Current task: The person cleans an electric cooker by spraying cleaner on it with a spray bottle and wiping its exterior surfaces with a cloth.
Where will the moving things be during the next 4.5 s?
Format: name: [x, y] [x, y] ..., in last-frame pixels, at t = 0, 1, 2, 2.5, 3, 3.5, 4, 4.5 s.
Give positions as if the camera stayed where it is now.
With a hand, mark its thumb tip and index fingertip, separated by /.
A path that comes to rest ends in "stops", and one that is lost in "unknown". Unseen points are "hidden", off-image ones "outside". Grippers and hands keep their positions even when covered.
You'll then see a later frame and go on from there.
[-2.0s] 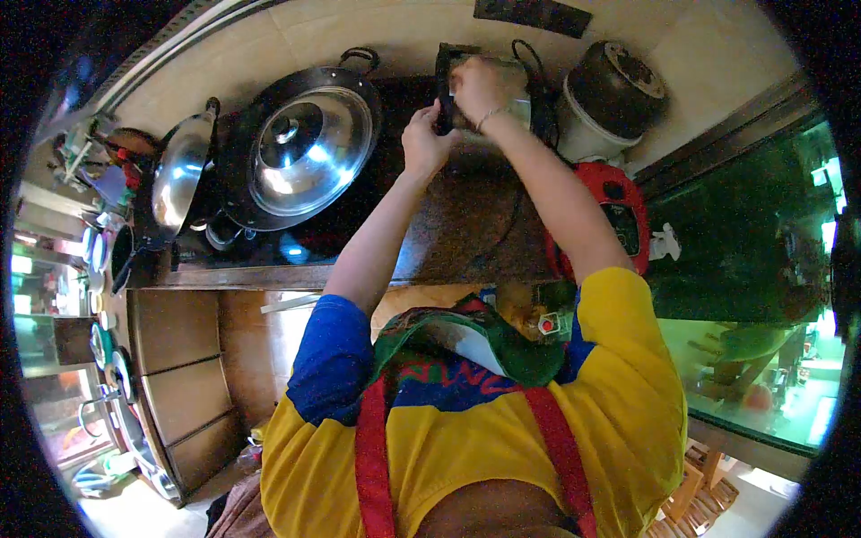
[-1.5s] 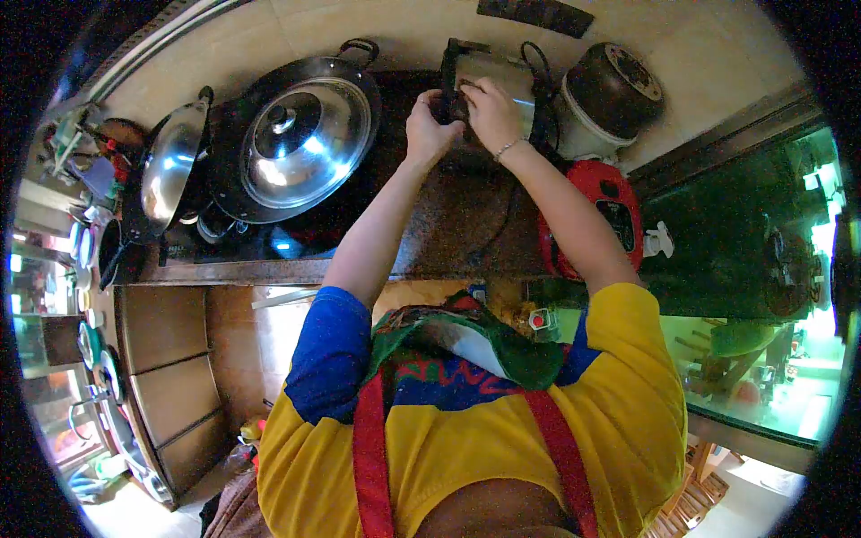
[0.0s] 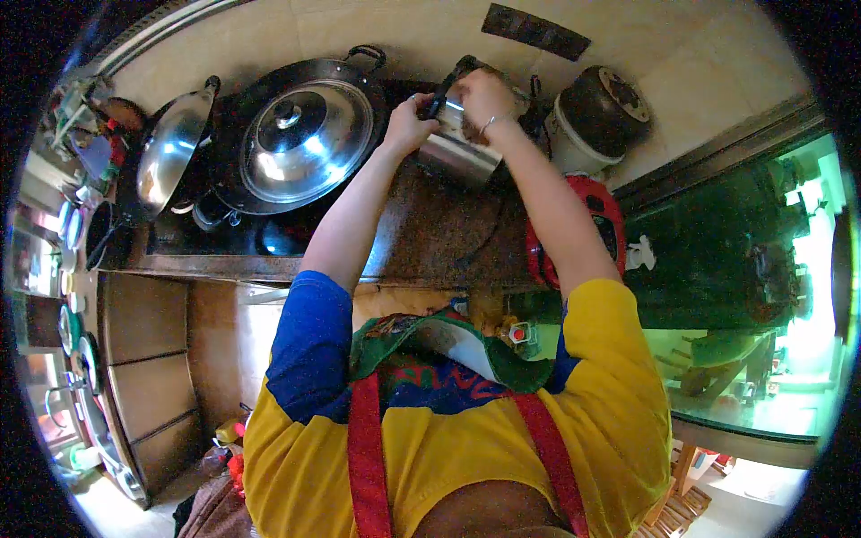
silver and black electric cooker: [474, 124] [473, 132] [489, 131] [484, 132] [483, 130] [483, 126] [480, 112] [487, 111]
brown cleaning cloth: [474, 126] [449, 163] [496, 177] [491, 155] [494, 143] [488, 125] [466, 100] [507, 123]
left hand: [439, 125]/[432, 98] [434, 128]/[429, 102] [463, 158]/[448, 145] [474, 96]/[445, 109] [480, 82]/[450, 101] [487, 76]/[454, 93] [459, 83]/[439, 72] [488, 135]/[453, 77]
right hand: [466, 92]/[460, 86] [458, 164]/[451, 155] [500, 178]/[504, 162] [498, 147]/[494, 135] [501, 147]/[489, 135] [496, 131]/[485, 121] [469, 94]/[458, 86] [496, 102]/[485, 98]

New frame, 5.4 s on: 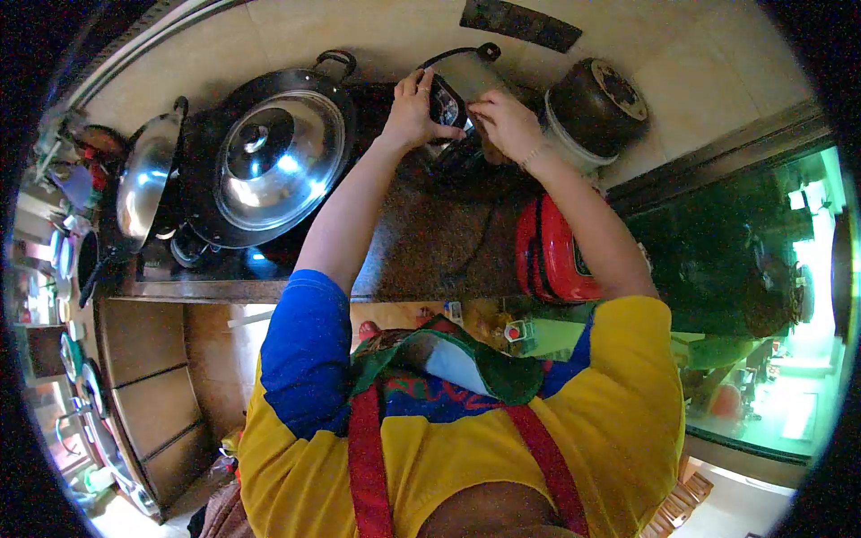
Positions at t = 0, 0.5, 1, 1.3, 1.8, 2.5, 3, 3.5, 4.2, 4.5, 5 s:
brown cleaning cloth: [490, 140] [486, 136] [505, 120] [485, 125] [491, 120] [456, 79] [461, 93] [491, 133] [497, 121] [505, 117] [487, 121]
right hand: [482, 115]/[474, 108] [492, 121]/[492, 112] [506, 84]/[506, 75] [490, 109]/[490, 101] [494, 87]/[498, 77] [453, 66]/[449, 65] [455, 73]/[453, 71] [497, 111]/[497, 107] [499, 111]/[501, 103] [510, 94]/[512, 93] [493, 110]/[496, 110]

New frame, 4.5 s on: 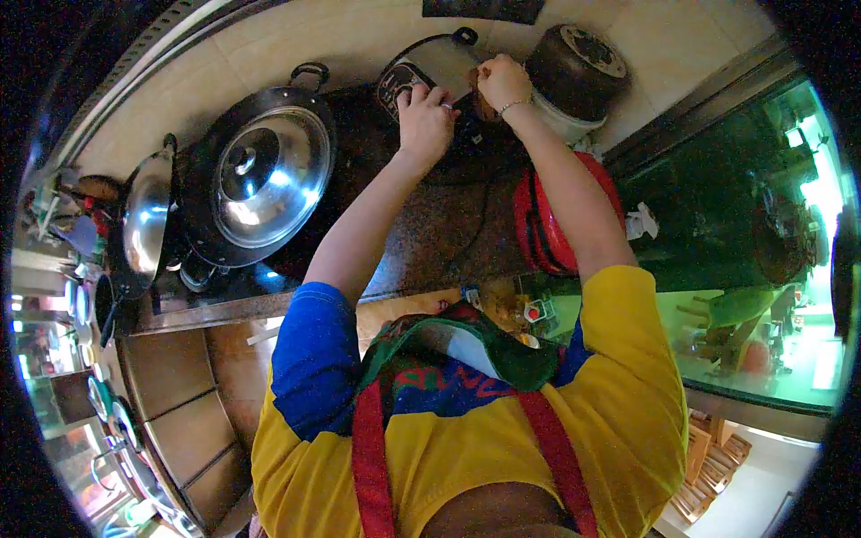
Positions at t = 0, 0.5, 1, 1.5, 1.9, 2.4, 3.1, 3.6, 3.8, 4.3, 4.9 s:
brown cleaning cloth: [482, 97] [464, 103] [475, 107] [494, 103] [479, 94] [483, 107] [451, 70] [453, 46] [455, 54] [446, 85] [441, 76]
left hand: [454, 109]/[449, 99] [450, 118]/[449, 106] [457, 113]/[452, 106] [459, 112]/[454, 101] [458, 111]/[453, 104] [458, 119]/[452, 110] [461, 105]/[452, 72] [459, 74]/[447, 53] [460, 75]/[441, 41] [462, 114]/[427, 65] [462, 113]/[424, 65]
right hand: [482, 73]/[484, 72] [467, 92]/[471, 91] [476, 88]/[480, 86] [490, 77]/[492, 77] [483, 82]/[483, 83] [482, 81]/[484, 83] [450, 62]/[451, 57] [448, 40]/[448, 39] [449, 44]/[449, 40] [445, 73]/[444, 62] [435, 61]/[428, 56]

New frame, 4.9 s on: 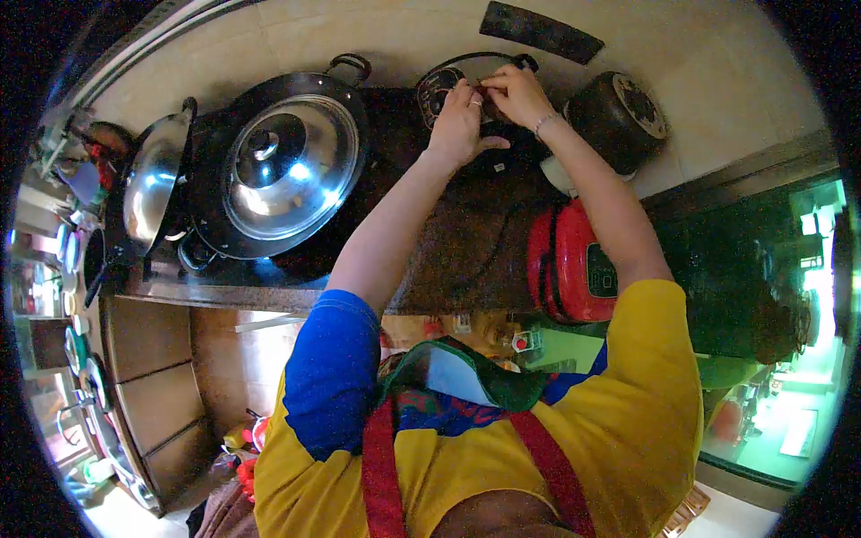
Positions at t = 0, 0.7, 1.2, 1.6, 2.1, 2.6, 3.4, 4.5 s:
brown cleaning cloth: [490, 102] [483, 81] [497, 136] [497, 128] [524, 120] [496, 120] [501, 118] [515, 111]
left hand: [504, 147]/[476, 88] [506, 145]/[477, 94] [497, 149]/[474, 101] [497, 147]/[478, 98] [501, 147]/[483, 100] [491, 127]/[481, 101] [485, 127]/[481, 108] [482, 127]/[482, 112]
right hand: [487, 85]/[480, 78] [487, 69]/[482, 63] [506, 124]/[502, 117] [509, 116]/[513, 113] [525, 106]/[526, 108] [520, 120]/[518, 119] [520, 121]/[522, 121] [526, 108]/[531, 107]

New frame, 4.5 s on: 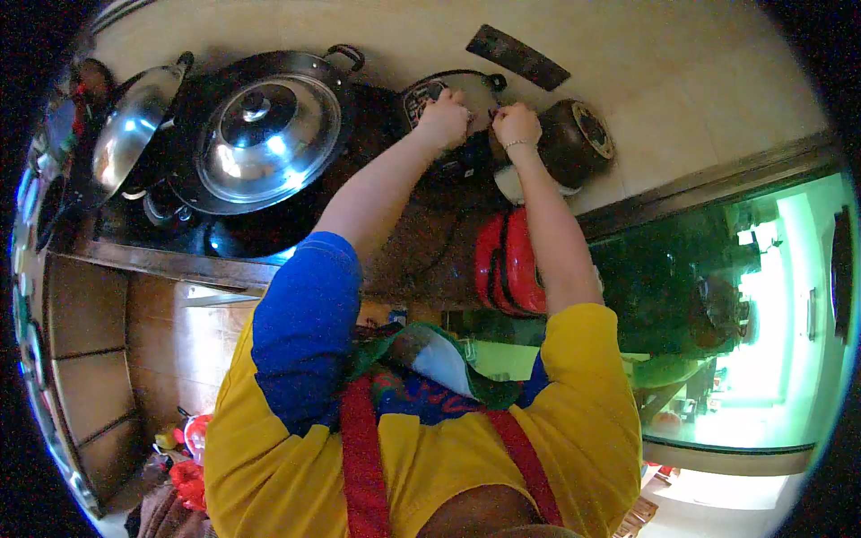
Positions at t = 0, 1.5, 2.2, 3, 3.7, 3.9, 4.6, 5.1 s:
brown cleaning cloth: [487, 118] [478, 118] [482, 116] [478, 104] [491, 124] [466, 119] [472, 129] [478, 136]
left hand: [456, 127]/[457, 116] [461, 132]/[461, 120] [486, 92]/[483, 69] [471, 100]/[484, 88] [476, 123]/[475, 112] [468, 108]/[459, 99] [467, 116]/[461, 108] [468, 126]/[458, 117]
right hand: [497, 116]/[501, 117] [490, 113]/[493, 119] [503, 126]/[512, 118] [483, 110]/[489, 105] [504, 123]/[507, 120] [483, 131]/[483, 125] [494, 134]/[495, 130] [503, 135]/[502, 129]

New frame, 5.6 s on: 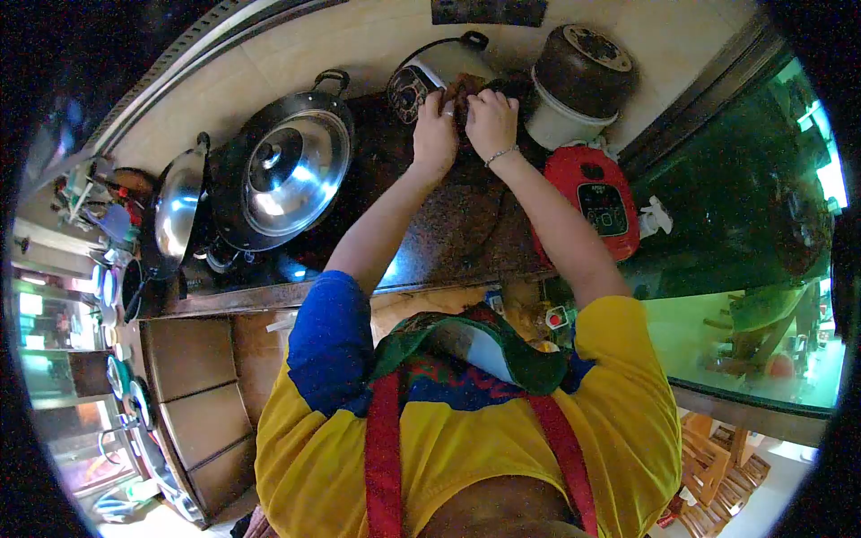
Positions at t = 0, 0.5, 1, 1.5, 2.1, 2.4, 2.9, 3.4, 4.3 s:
brown cleaning cloth: [463, 91] [450, 111] [444, 73] [433, 78] [476, 65] [504, 77] [514, 100] [526, 99] [459, 91]
left hand: [452, 118]/[450, 105] [444, 137]/[442, 124] [440, 88]/[430, 76] [419, 40]/[417, 40] [467, 87]/[436, 36] [442, 100]/[433, 60] [488, 119]/[495, 83] [483, 110]/[472, 81] [454, 111]/[399, 79]
right hand: [473, 107]/[471, 99] [462, 127]/[464, 117] [452, 86]/[449, 73] [426, 76]/[443, 51] [466, 56]/[459, 42] [503, 75]/[502, 64] [512, 88]/[530, 76] [531, 84]/[544, 74] [451, 76]/[436, 71]

